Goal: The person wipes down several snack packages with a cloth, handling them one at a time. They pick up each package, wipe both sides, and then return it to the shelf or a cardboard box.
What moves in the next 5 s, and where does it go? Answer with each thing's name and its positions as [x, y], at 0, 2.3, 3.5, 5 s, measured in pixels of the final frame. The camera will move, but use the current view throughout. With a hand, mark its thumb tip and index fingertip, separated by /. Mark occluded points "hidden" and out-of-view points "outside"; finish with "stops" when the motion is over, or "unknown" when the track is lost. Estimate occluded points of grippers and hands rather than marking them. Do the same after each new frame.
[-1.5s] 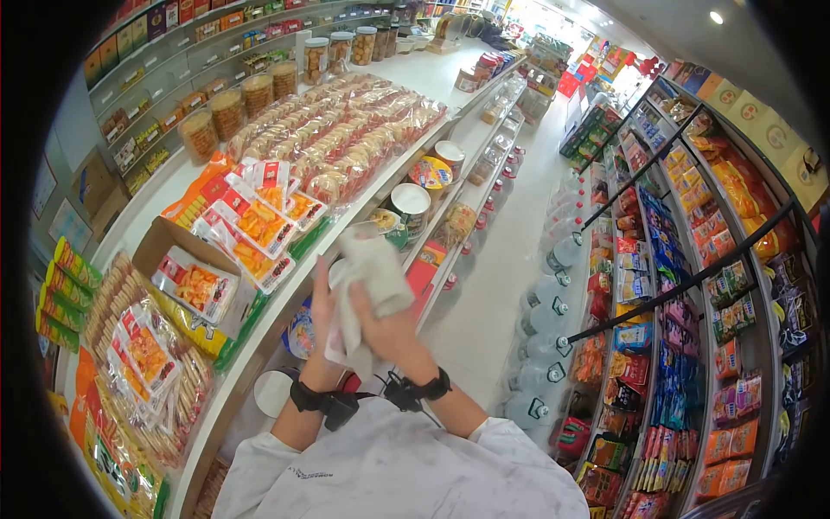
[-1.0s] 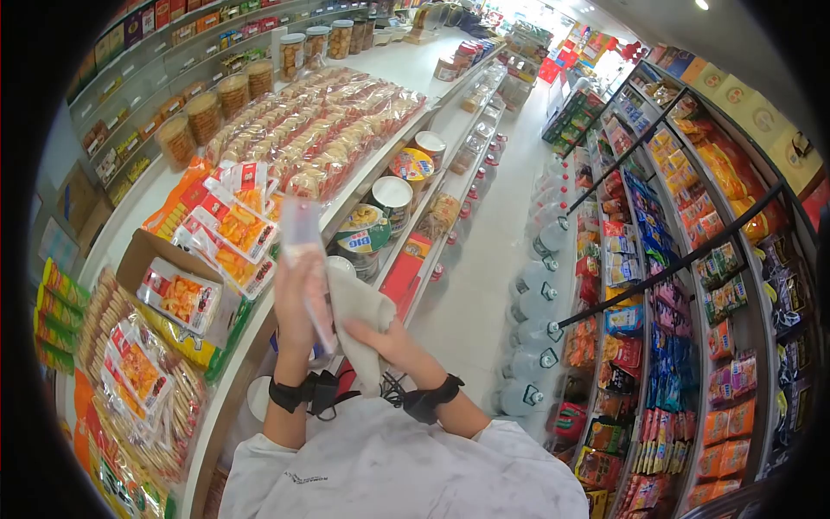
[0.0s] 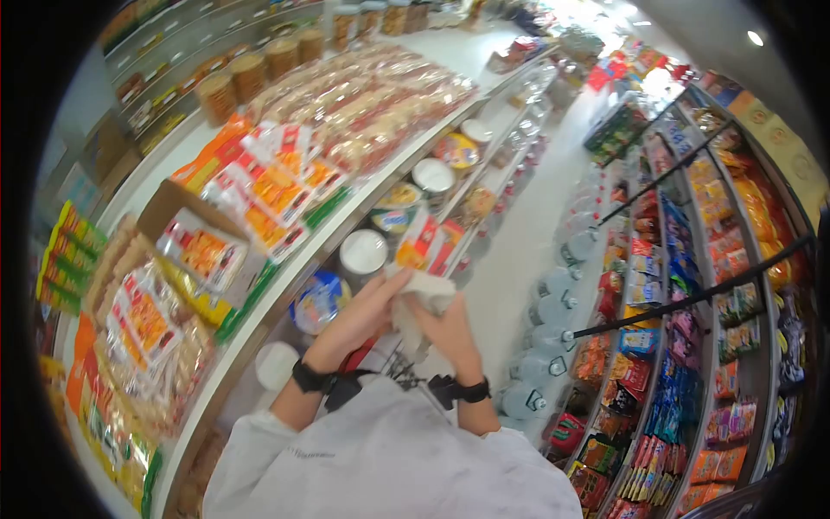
white cleaning cloth: [425, 301] [468, 294] [465, 299] [361, 285]
red and white snack packet: [425, 247] hidden [269, 183] [269, 183]
red and white snack packet: [202, 250] [202, 250] [222, 252] [370, 234]
left hand: [406, 270]/[422, 273] [226, 251]/[226, 239] [212, 226]/[209, 222] [332, 242]/[361, 233]
right hand: [410, 300]/[412, 282] [501, 296]/[489, 283] [494, 296]/[479, 282] [377, 299]/[376, 265]

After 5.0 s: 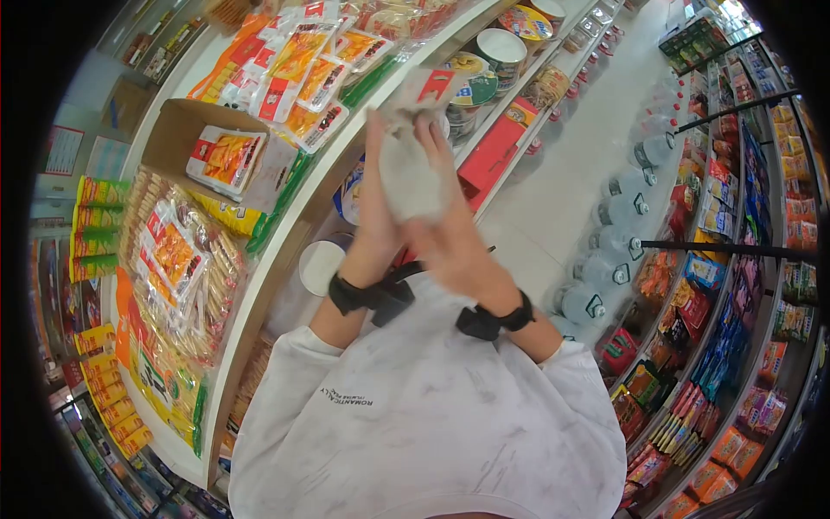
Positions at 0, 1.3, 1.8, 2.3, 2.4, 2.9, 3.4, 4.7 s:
white cleaning cloth: [411, 169] [489, 164] [495, 125] [521, 143] [514, 142] [495, 159] [512, 183] [495, 190]
red and white snack packet: [425, 104] [435, 110] [458, 185] [477, 100] [465, 89] [402, 116] [455, 111] [262, 64]
left hand: [367, 114]/[410, 101] [439, 104]/[387, 62] [480, 145]/[475, 111] [453, 121]/[419, 79] [462, 128]/[447, 98] [372, 93]/[402, 122] [435, 141]/[428, 115] [252, 144]/[230, 147]
right hand: [435, 188]/[432, 141] [462, 201]/[464, 172] [492, 121]/[485, 106] [486, 153]/[500, 132] [478, 163]/[489, 139] [477, 171]/[479, 151] [493, 173]/[496, 161] [508, 188]/[504, 169]

